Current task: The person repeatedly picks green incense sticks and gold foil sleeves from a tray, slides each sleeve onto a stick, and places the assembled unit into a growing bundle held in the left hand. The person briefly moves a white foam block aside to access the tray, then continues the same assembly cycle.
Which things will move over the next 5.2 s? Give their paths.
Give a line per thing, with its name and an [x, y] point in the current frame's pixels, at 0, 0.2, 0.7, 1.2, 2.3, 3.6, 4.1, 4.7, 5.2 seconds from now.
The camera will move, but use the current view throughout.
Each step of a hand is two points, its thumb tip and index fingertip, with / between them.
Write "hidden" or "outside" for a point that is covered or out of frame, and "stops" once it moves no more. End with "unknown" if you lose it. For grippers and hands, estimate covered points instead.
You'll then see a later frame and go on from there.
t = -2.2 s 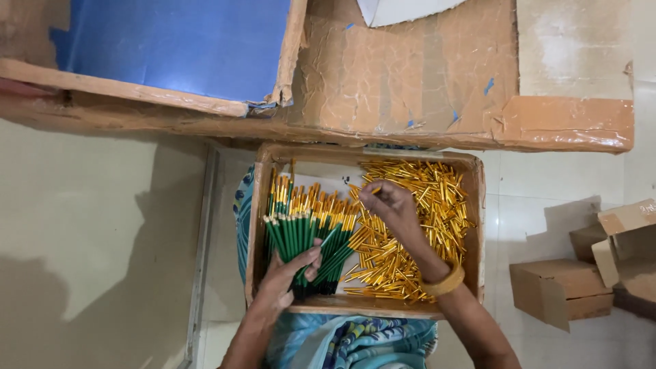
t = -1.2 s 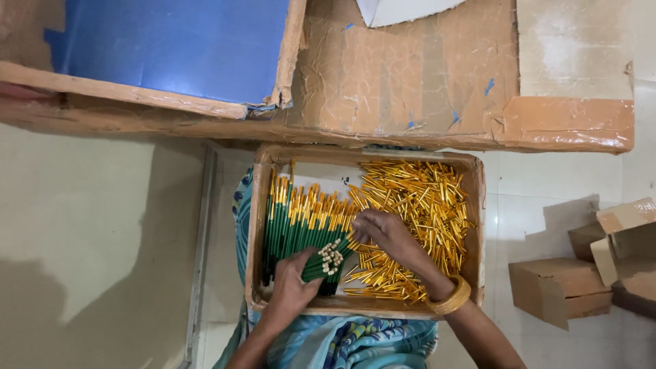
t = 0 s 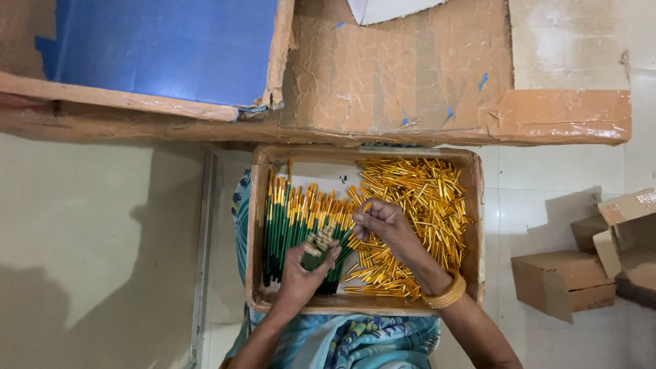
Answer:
bundle of green sticks: [317, 250] [310, 253] [295, 246] [298, 244] [296, 237] [301, 256] [292, 240] [304, 238] [295, 256]
gold sleeve: hidden hidden hidden hidden hidden hidden [344, 184] [364, 213] hidden
left hand: [335, 254]/[336, 246] [309, 265]/[309, 238] [316, 250]/[318, 248] [314, 250]/[315, 244] [313, 247]/[312, 240] [310, 264]/[301, 250] [312, 251]/[314, 239] [326, 250]/[330, 243] [305, 260]/[297, 247]
right hand: [361, 215]/[359, 219] [381, 208]/[378, 196] [403, 131]/[443, 85] [398, 173]/[428, 135] [363, 184]/[352, 174] [346, 210]/[352, 211] [352, 187]/[351, 181] [366, 207]/[364, 209] [338, 204]/[339, 202]

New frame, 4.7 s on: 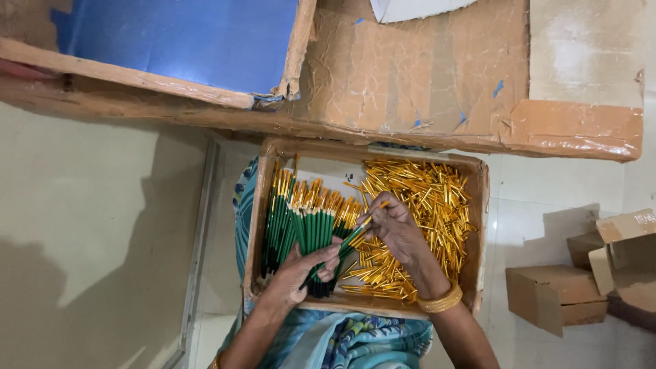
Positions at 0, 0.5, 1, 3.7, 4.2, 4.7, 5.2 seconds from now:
bundle of green sticks: [313, 236] [301, 253] [299, 237] hidden hidden [272, 248] [283, 242]
left hand: [333, 249]/[338, 243] [311, 258]/[304, 244] [321, 247]/[325, 237] unknown
right hand: [376, 209]/[373, 211] [347, 203]/[348, 201] [361, 195]/[355, 191] [381, 198]/[385, 194] [376, 213]/[383, 208] [370, 228]/[375, 223] [369, 226]/[375, 218]

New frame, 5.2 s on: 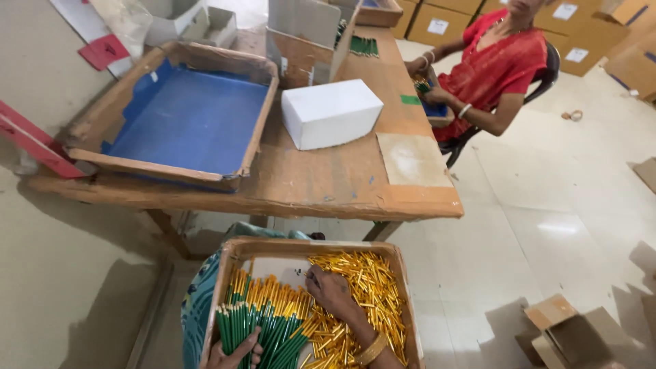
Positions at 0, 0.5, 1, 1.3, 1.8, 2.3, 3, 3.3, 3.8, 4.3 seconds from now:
bundle of green sticks: [236, 328] [234, 326] [229, 323] [256, 313] [267, 318] [287, 327] [253, 298] [257, 295] [244, 326] [240, 309]
gold sleeve: hidden hidden [318, 278] [315, 284] [314, 293] hidden hidden hidden hidden hidden
left hand: [250, 338]/[254, 332] [245, 338]/[249, 329] [251, 328]/[252, 320] [276, 322]/[282, 316] [289, 323]/[290, 321] [288, 336]/[285, 320] [270, 303]/[275, 295] [274, 300]/[279, 295] [258, 330]/[260, 330] [261, 314]/[264, 308]
right hand: [306, 282]/[311, 277] [302, 281]/[307, 276] [309, 282]/[308, 285] [317, 282]/[312, 285] [311, 291]/[312, 295] [307, 285]/[303, 278] [303, 263]/[302, 263] [301, 265]/[302, 267] [299, 269]/[302, 262] [301, 262]/[304, 260]

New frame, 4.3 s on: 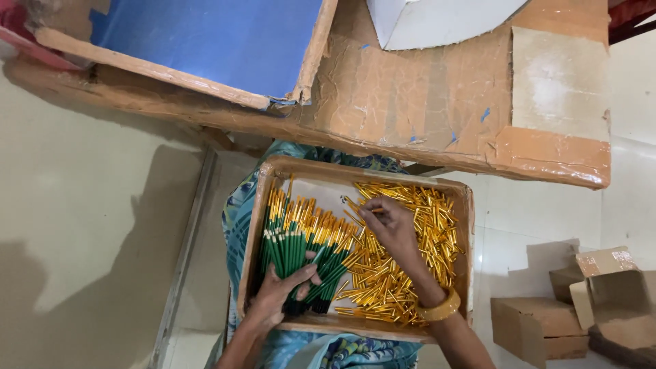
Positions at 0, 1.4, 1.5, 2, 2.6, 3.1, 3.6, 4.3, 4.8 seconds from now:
bundle of green sticks: [286, 256] [290, 257] [295, 258] [311, 272] [277, 271] [303, 258] [290, 267] [299, 256] [299, 271]
gold sleeve: hidden [360, 220] [359, 228] [353, 244] hidden hidden hidden hidden hidden
gold sleeve: hidden hidden hidden hidden [347, 202] [362, 236] hidden hidden hidden
left hand: [310, 268]/[312, 256] [313, 267]/[315, 254] [318, 271]/[322, 257] [329, 278]/[330, 267] [299, 277]/[297, 260] [326, 272]/[333, 263] [304, 271]/[304, 259] [322, 269]/[328, 259] [294, 278]/[297, 258]
right hand: [364, 213]/[366, 209] [356, 222]/[352, 223] [358, 226]/[354, 228] [351, 243]/[348, 247] [357, 210]/[354, 203] [363, 234]/[361, 233] [355, 221]/[353, 214] [363, 222]/[359, 224] [333, 239]/[336, 224]

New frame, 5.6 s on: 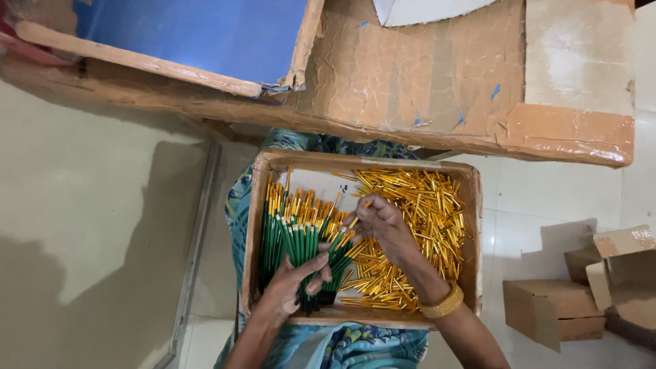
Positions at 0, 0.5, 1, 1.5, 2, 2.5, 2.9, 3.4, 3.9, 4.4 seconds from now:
bundle of green sticks: [300, 246] [306, 250] [306, 244] [296, 264] [293, 249] [312, 258] [290, 259] [296, 252] [313, 244] [292, 257]
gold sleeve: hidden hidden hidden hidden [358, 204] [359, 229] hidden hidden hidden hidden
gold sleeve: hidden hidden hidden hidden hidden hidden hidden [358, 190] [369, 218] hidden
left hand: [322, 258]/[328, 245] [333, 258]/[335, 248] [326, 259]/[333, 251] [306, 264]/[297, 251] [316, 261]/[319, 251] [332, 265]/[335, 257] [304, 268]/[306, 264] [317, 265]/[319, 246] [337, 258]/[342, 246] [303, 267]/[306, 258]
right hand: [361, 209]/[357, 211] [367, 213]/[367, 215] [365, 215]/[364, 219] [347, 204]/[346, 191] [354, 212]/[352, 209] [357, 228]/[356, 231] [360, 185]/[363, 177] [364, 197]/[367, 192] [371, 214]/[368, 219] [359, 191]/[361, 178]

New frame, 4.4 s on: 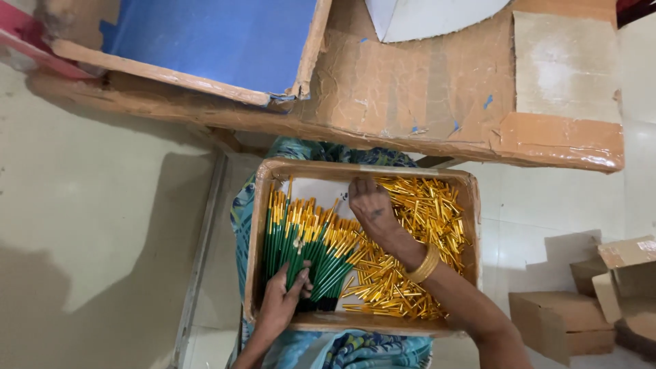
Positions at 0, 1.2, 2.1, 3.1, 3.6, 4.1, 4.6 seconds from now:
bundle of green sticks: [295, 262] [325, 269] [309, 251] [311, 257] [281, 259] [302, 250] [316, 270]
left hand: [306, 271]/[309, 264] [321, 280]/[322, 259] [323, 264]/[331, 256] [331, 268]/[334, 263] [291, 271]/[297, 264] [320, 264]/[329, 254] [304, 286]/[307, 259]
right hand: [360, 199]/[361, 187] [350, 234]/[351, 241] [362, 222]/[358, 222] [354, 236]/[353, 239] [365, 216]/[357, 209] [359, 221]/[357, 219] [344, 231]/[349, 235]

